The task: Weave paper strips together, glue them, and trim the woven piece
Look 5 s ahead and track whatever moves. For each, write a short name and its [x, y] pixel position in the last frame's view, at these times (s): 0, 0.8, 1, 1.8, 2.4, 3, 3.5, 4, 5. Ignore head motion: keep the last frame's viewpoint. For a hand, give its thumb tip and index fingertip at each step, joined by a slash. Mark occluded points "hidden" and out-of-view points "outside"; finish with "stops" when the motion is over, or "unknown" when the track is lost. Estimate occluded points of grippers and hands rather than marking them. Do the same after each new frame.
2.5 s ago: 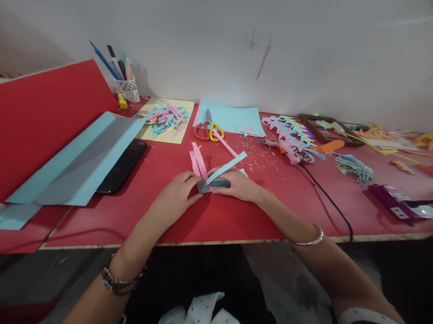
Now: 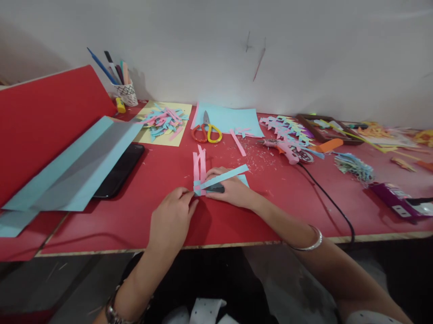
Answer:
left hand: [193, 198]/[192, 197] [198, 218]/[205, 200] [205, 226]/[208, 198] [204, 235]/[206, 200] [203, 234]/[205, 200] [197, 197]/[199, 194] [197, 208]/[202, 197] [203, 222]/[204, 199] [203, 224]/[204, 198]
right hand: [204, 195]/[204, 189] [227, 199]/[222, 190] [227, 196]/[221, 191] [219, 197]/[223, 200] [222, 192]/[226, 198] [216, 187]/[219, 183] [215, 193]/[213, 188] [206, 188]/[212, 192] [212, 195]/[211, 191]

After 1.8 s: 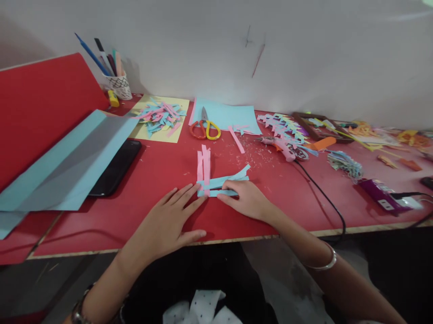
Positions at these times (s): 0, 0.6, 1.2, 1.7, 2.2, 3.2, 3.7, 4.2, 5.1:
left hand: [205, 232]/[206, 197] [203, 231]/[205, 197] [197, 194]/[199, 192] [197, 206]/[201, 194] [203, 219]/[204, 196] [204, 221]/[204, 195] [206, 221]/[205, 196] stops
right hand: [219, 194]/[223, 197] [221, 190]/[225, 195] [216, 185]/[219, 181] [214, 190]/[212, 186] [206, 185]/[212, 189] [212, 193]/[210, 188] [213, 187]/[210, 180] [209, 183]/[212, 185] [209, 177]/[213, 186]

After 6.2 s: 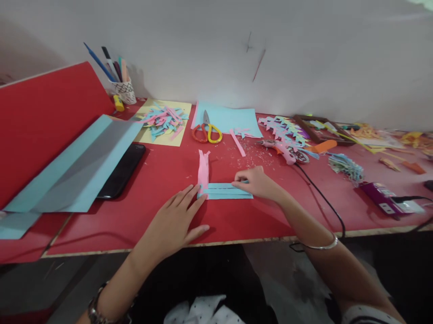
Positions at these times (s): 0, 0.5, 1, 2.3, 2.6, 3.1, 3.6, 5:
left hand: [209, 225]/[205, 196] [208, 225]/[206, 196] [208, 225]/[207, 197] [209, 222]/[206, 197] [209, 222]/[206, 197] [208, 222]/[207, 197] [206, 222]/[206, 197] [199, 209]/[202, 191]
right hand: [233, 183]/[239, 189] [207, 178]/[209, 177] [206, 171]/[208, 173] [206, 148]/[203, 150] [198, 161]/[200, 163] [198, 157]/[202, 158] [211, 150]/[209, 153] [214, 206]/[208, 186]

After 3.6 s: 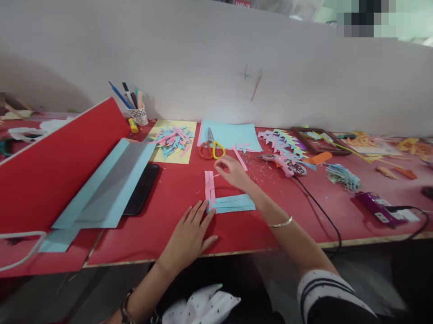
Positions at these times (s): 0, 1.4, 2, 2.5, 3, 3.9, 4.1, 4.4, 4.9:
left hand: [215, 234]/[214, 210] [208, 222]/[210, 205] [208, 215]/[213, 213] [206, 226]/[213, 217] [207, 228]/[213, 215] [213, 223]/[214, 217] [213, 221]/[214, 217] [212, 220]/[214, 216] [212, 215]/[211, 216]
right hand: [217, 169]/[215, 171] [222, 219]/[215, 201] [220, 223]/[214, 201] [220, 223]/[215, 201] [234, 208]/[233, 200] [240, 201]/[233, 198] [235, 207]/[234, 199] [238, 207]/[237, 195] [245, 198]/[238, 193]

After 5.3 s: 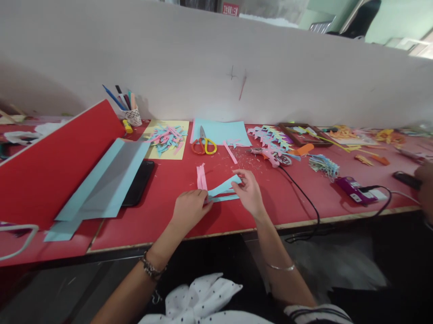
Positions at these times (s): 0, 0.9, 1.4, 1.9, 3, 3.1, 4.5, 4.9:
left hand: [208, 200]/[203, 202] [208, 195]/[205, 199] [206, 193]/[201, 199] [209, 196]/[201, 198] [207, 190]/[198, 198] stops
right hand: [233, 184]/[232, 175] [235, 180]/[235, 177] [228, 187]/[230, 178] [218, 194]/[203, 192] [227, 193]/[227, 196] [216, 194]/[218, 197] [215, 171]/[205, 180] [229, 160]/[230, 154]

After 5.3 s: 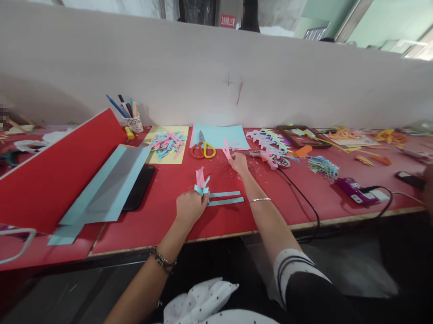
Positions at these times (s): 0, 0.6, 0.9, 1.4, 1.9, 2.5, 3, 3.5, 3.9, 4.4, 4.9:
pink and blue woven paper strips: [205, 190] [206, 193] [206, 193] [206, 193] [207, 195] stops
long folded pink paper strip: [228, 153] [218, 194] [224, 213] [214, 201] [213, 207] [211, 214] stops
left hand: [204, 192]/[196, 202] [202, 190]/[195, 201] [201, 190]/[195, 202] [201, 190]/[194, 203] [201, 190]/[194, 202] [206, 196]/[203, 198] [207, 204]/[207, 200] [208, 204]/[207, 200] [207, 205]/[205, 189] [206, 197]/[202, 190] [198, 196]/[197, 198]
right hand: [230, 161]/[228, 161] [210, 202]/[211, 208] [219, 211]/[210, 209] [214, 206]/[208, 210] [213, 207]/[207, 209] [213, 211]/[207, 211] [214, 216]/[209, 213] [230, 199]/[228, 196] [231, 193]/[229, 198] [218, 186]/[215, 193] [216, 218]/[209, 199]

